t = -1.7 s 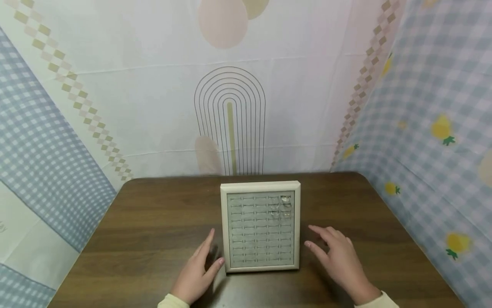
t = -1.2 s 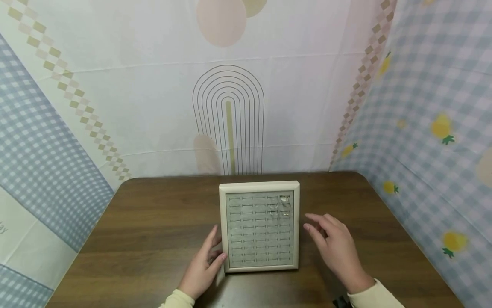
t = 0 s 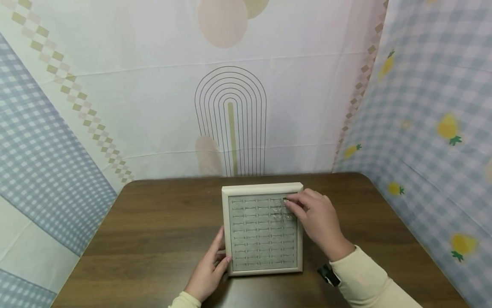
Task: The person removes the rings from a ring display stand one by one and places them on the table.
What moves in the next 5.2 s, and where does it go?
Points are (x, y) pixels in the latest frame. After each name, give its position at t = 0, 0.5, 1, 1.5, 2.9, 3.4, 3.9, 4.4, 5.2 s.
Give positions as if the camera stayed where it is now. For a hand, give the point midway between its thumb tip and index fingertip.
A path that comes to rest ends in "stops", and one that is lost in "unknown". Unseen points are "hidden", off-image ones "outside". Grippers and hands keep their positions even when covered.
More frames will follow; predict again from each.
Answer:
gold ring: (286, 200) (286, 201) (287, 201) (290, 204) (311, 221) (315, 232) (319, 242) stops
right hand: (287, 202) (288, 203) (290, 204) (293, 208) (312, 223) (317, 232) (320, 242) (322, 248) (319, 239)

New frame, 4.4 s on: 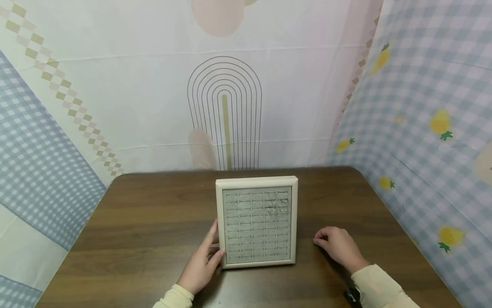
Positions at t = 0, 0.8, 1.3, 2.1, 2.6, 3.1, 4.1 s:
right hand: (315, 241) (313, 233) (305, 225) (292, 207) (287, 204) stops

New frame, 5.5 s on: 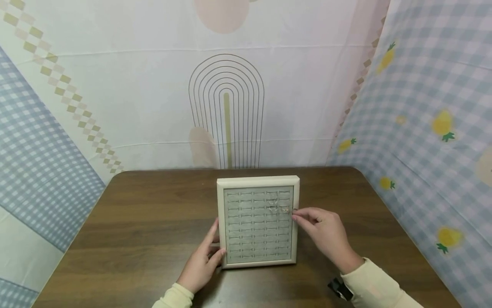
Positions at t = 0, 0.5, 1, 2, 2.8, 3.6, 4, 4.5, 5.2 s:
thin gold ring: (291, 214) (295, 220) (300, 228) (311, 236) (316, 245) (319, 252) stops
right hand: (294, 216) (298, 222) (303, 230) (311, 240) (316, 246) (318, 254) (318, 255) (316, 246) (306, 231)

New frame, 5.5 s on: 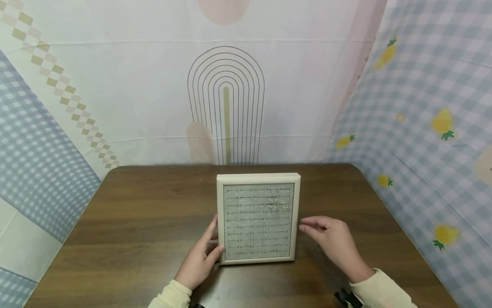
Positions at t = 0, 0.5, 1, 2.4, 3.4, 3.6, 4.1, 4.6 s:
gold band ring: (284, 206) (284, 206) (285, 207) (288, 214) (311, 221) (313, 223) (318, 226) (323, 231)
right hand: (301, 225) (294, 217) (289, 210) (289, 217) (310, 223) (313, 225) (319, 227) (322, 232)

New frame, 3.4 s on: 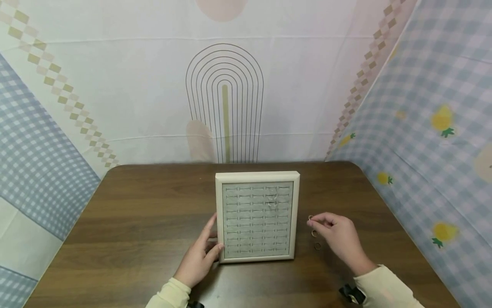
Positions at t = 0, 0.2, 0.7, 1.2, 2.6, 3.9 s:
gold band ring: (310, 219) (312, 221) (317, 224) (322, 229) (326, 231) (326, 231)
right hand: (309, 222) (312, 223) (318, 225) (322, 231) (323, 221) (285, 207)

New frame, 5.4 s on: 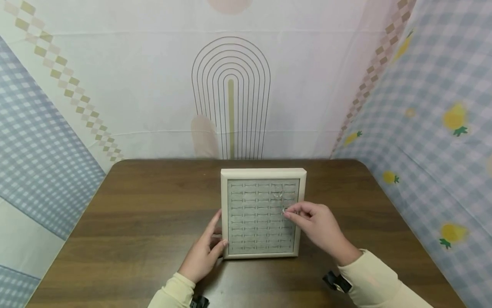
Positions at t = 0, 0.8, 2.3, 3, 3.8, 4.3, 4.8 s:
silver ring: (284, 210) (312, 230) (333, 242) (333, 242) (334, 243) hidden hidden
right hand: (286, 215) (313, 233) (332, 243) (333, 244) (321, 227) (306, 217) (291, 206)

